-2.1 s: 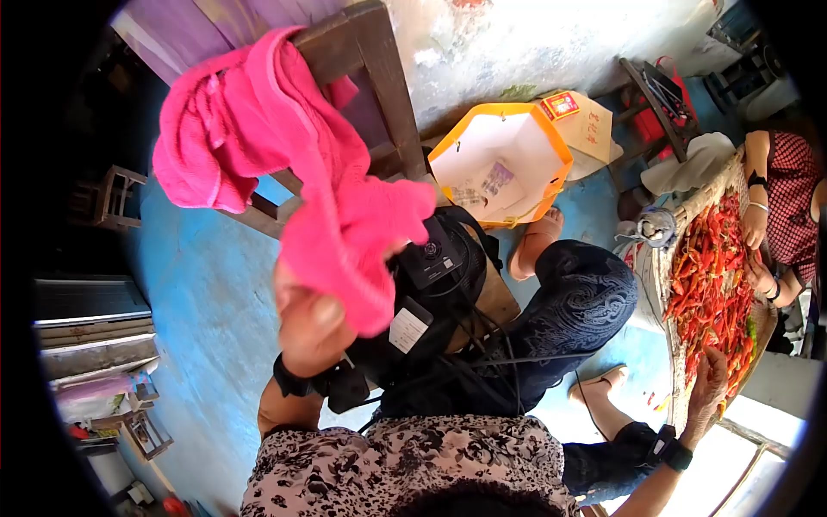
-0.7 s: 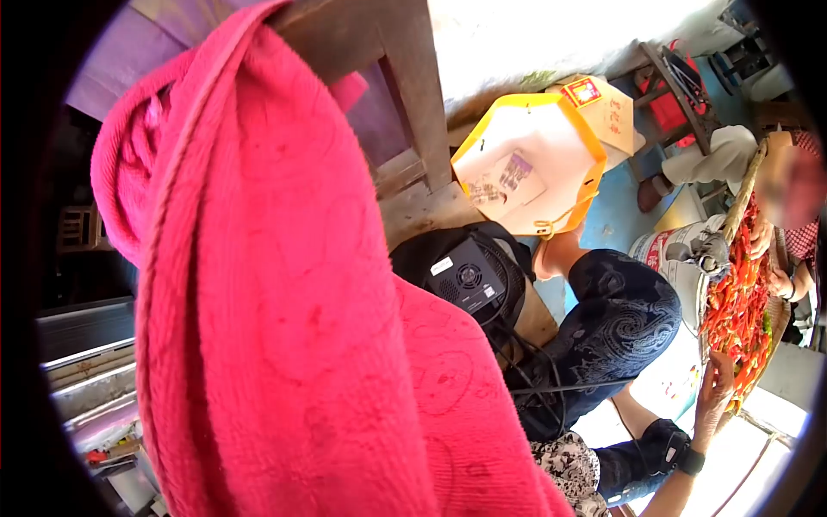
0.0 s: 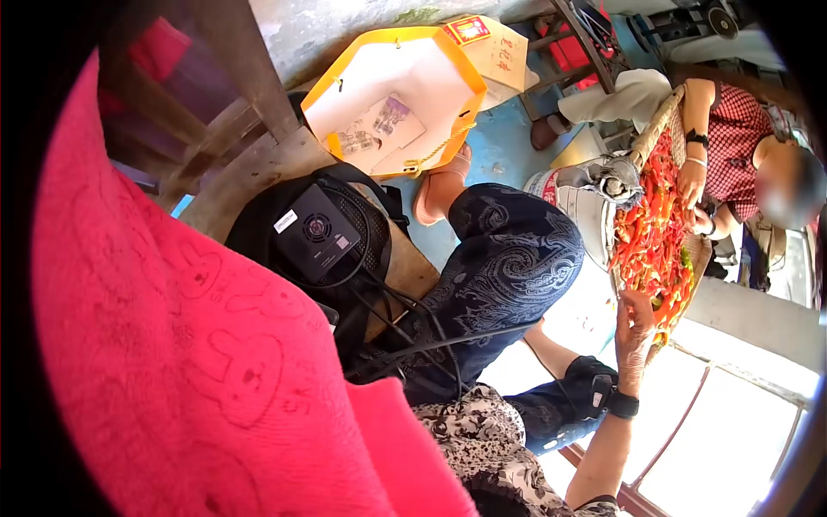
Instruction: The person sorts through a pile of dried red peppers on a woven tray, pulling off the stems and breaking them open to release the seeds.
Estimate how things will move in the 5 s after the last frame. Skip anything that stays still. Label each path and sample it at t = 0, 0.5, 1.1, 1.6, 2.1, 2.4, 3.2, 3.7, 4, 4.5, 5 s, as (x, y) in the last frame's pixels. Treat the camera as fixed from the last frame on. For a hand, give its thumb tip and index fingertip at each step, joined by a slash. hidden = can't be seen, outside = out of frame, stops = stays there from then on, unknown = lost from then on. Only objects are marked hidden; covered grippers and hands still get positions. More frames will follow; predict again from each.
pink towel: (194, 362) (77, 358) hidden (94, 318) hidden hidden (741, 354) stops
dried red pepper: hidden hidden hidden hidden hidden hidden hidden (661, 258) (688, 251) (689, 255) (689, 261)
left hand: (102, 294)/(171, 115) (145, 352)/(186, 177) (99, 345)/(117, 189) (70, 287)/(92, 149) (83, 273)/(133, 116) (163, 213)/(188, 163) (681, 341)/(698, 325) (656, 258)/(667, 253) (689, 252)/(692, 242) (694, 252)/(697, 243) (691, 255)/(693, 249)
right hand: (624, 302)/(623, 293) (620, 298)/(618, 289) (623, 296)/(623, 285) (624, 297)/(624, 288) (626, 307)/(626, 298) (624, 316)/(623, 308) (667, 303)/(669, 295) (666, 281)/(669, 275) (677, 278)/(677, 273) (654, 275)/(657, 271) (695, 287)/(691, 278)

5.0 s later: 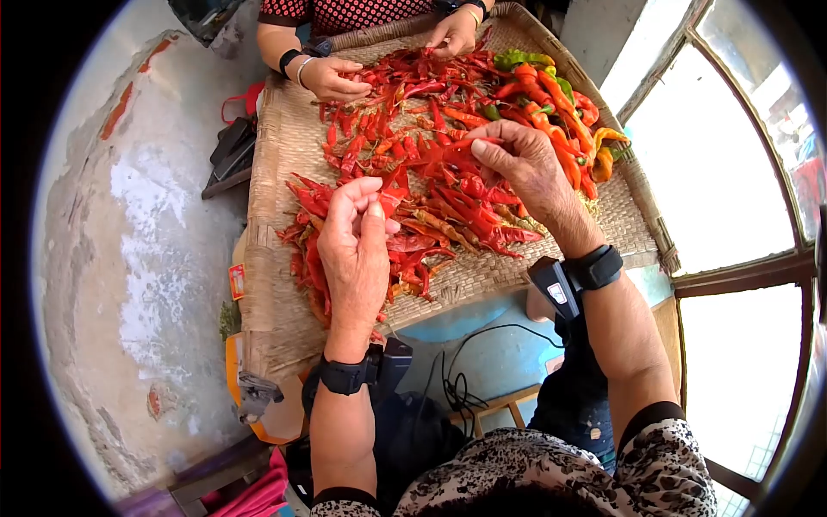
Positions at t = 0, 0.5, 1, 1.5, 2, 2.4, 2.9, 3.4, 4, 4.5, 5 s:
dried red pepper: (393, 191) (406, 204) (394, 210) (395, 206) (378, 208) (399, 206) hidden hidden hidden hidden hidden
glossy dried red pepper: hidden hidden hidden hidden (453, 243) (453, 243) (453, 243) (453, 233) (413, 198) (401, 201) (412, 206)
left hand: (375, 198)/(375, 179) (395, 202)/(395, 183) (407, 204)/(398, 186) (401, 199)/(389, 182) (394, 205)/(385, 188) (396, 208)/(399, 181) (427, 228)/(423, 201) (432, 246)/(429, 232) (394, 208)/(392, 191) (384, 212)/(381, 195) (394, 217)/(393, 196)
right hand: (472, 142)/(465, 137) (477, 203)/(479, 198) (495, 113)/(487, 112) (428, 204)/(424, 191) (465, 154)/(453, 147) (423, 190)/(417, 164) (503, 127)/(514, 108) (522, 229)/(523, 215) (478, 198)/(486, 181) (506, 120)/(510, 95) (485, 186)/(488, 184)

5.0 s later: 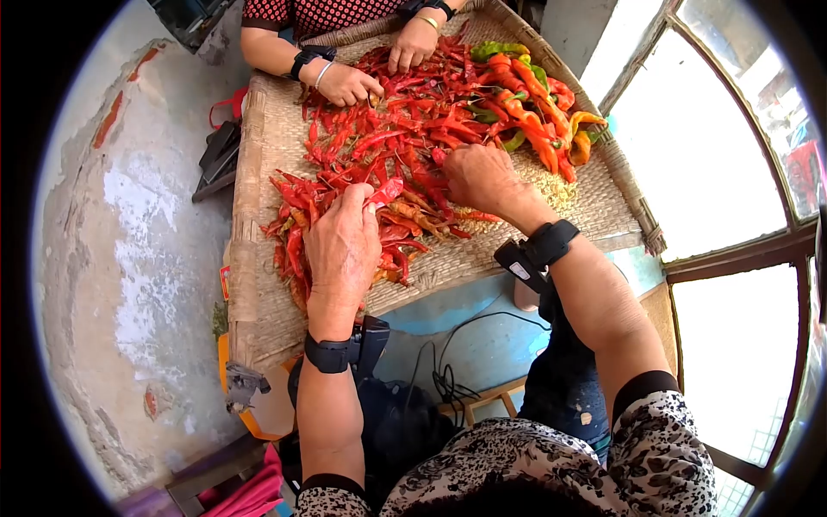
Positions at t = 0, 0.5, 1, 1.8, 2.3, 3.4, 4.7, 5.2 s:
dried red pepper: (439, 156) (439, 85) (438, 78) (438, 78) hidden hidden hidden hidden
small orange dried pepper: (478, 216) (478, 216) (478, 216) (478, 216) hidden (443, 168) hidden hidden
right hand: (459, 173)/(463, 172) (467, 122)/(471, 102) (469, 169)/(467, 164) (450, 180)/(444, 170) (427, 208)/(430, 200) (455, 177)/(449, 159) (407, 201)/(400, 189) (419, 177)/(424, 151)

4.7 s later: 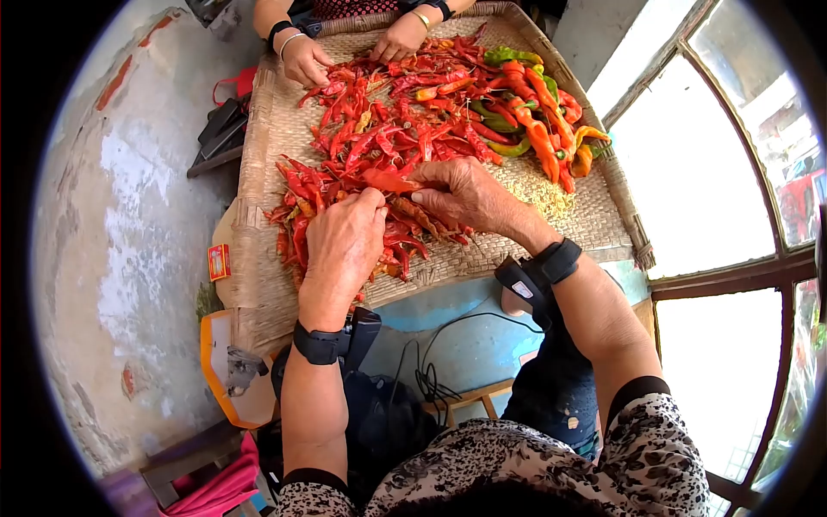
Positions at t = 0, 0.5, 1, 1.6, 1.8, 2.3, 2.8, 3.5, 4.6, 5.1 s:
dried red pepper: hidden hidden hidden hidden (397, 175) (424, 153) hidden hidden hidden hidden
left hand: (381, 205)/(377, 201) (386, 207)/(382, 204) (379, 209)/(375, 205) (385, 213)/(379, 208) (379, 211)/(375, 201) (381, 216)/(381, 201) (383, 218)/(382, 204) (396, 214)/(387, 173) (393, 217)/(382, 211) (392, 225)/(382, 221)
right hand: (416, 194)/(409, 182) (426, 172)/(433, 148) (432, 128)/(427, 129) (419, 167)/(414, 150) (398, 181)/(399, 169) (444, 147)/(438, 137) (440, 172)/(444, 152) (451, 181)/(436, 130) (403, 196)/(397, 183) (423, 176)/(413, 160)

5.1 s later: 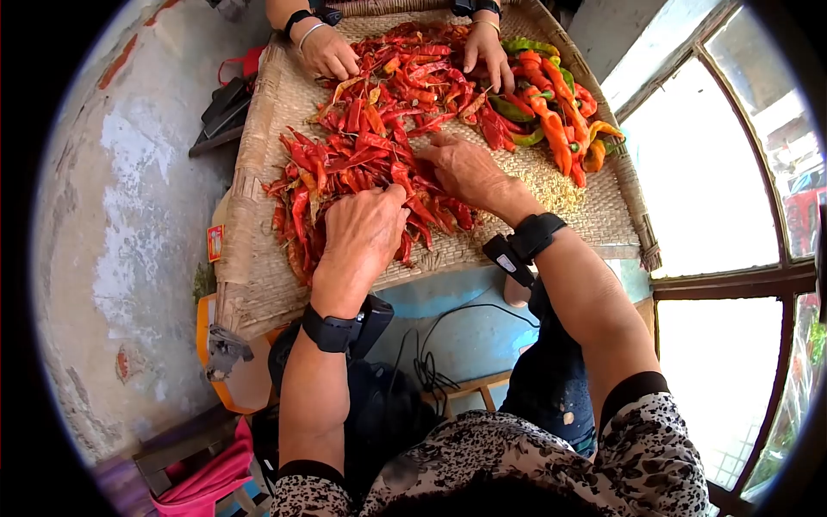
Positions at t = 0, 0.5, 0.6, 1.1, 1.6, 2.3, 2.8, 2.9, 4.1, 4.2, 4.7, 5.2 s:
dried red pepper: (424, 165) (445, 105) (430, 98) (430, 98) (430, 98) (430, 98) (430, 98) (430, 98) (430, 98) (430, 98) hidden hidden
thin dried red pepper: hidden hidden hidden hidden hidden hidden (448, 174) (446, 150) hidden hidden hidden hidden
slender orange dried pepper: (489, 207) (489, 207) (489, 207) (489, 207) (489, 207) (489, 207) (489, 207) (489, 207) (489, 207) (489, 207) (460, 149) (450, 141)
right hand: (433, 160)/(423, 143) (448, 131)/(452, 123) (489, 86)/(493, 85) (453, 171)/(453, 163) (440, 179)/(443, 161) (460, 148)/(456, 128) (469, 178)/(466, 169) (470, 157)/(469, 150) (488, 127)/(493, 108) (482, 192)/(478, 178) (499, 121)/(504, 107) (473, 194)/(477, 185)

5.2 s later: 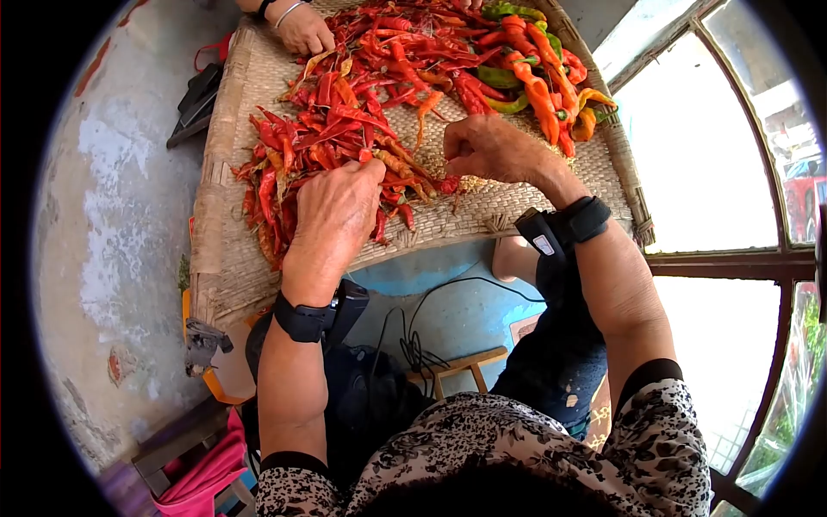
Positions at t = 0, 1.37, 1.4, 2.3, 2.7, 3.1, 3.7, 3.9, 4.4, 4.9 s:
dark red dried pepper: hidden hidden hidden (419, 158) (412, 147) (450, 160) (427, 149) hidden hidden hidden
wrinkled orange-brown dried pepper: hidden (403, 146) (403, 146) (403, 146) (406, 129) (421, 133) (407, 124) (387, 140) (453, 53) (449, 66)
left hand: (373, 183)/(367, 179) (374, 183)/(369, 180) (373, 183)/(369, 181) (373, 185)/(370, 180) (370, 187)/(370, 180) (374, 184)/(369, 183) (404, 170)/(385, 147) (413, 177)/(393, 156) (393, 189)/(390, 178) (368, 176)/(359, 167)
right hand: (451, 165)/(455, 155) (465, 171)/(467, 165) (468, 168)/(471, 162) (427, 149)/(430, 142) (444, 131)/(448, 130) (450, 129)/(455, 122) (430, 121)/(433, 120) (408, 147)/(410, 142) (485, 60)/(488, 45) (444, 146)/(452, 141)

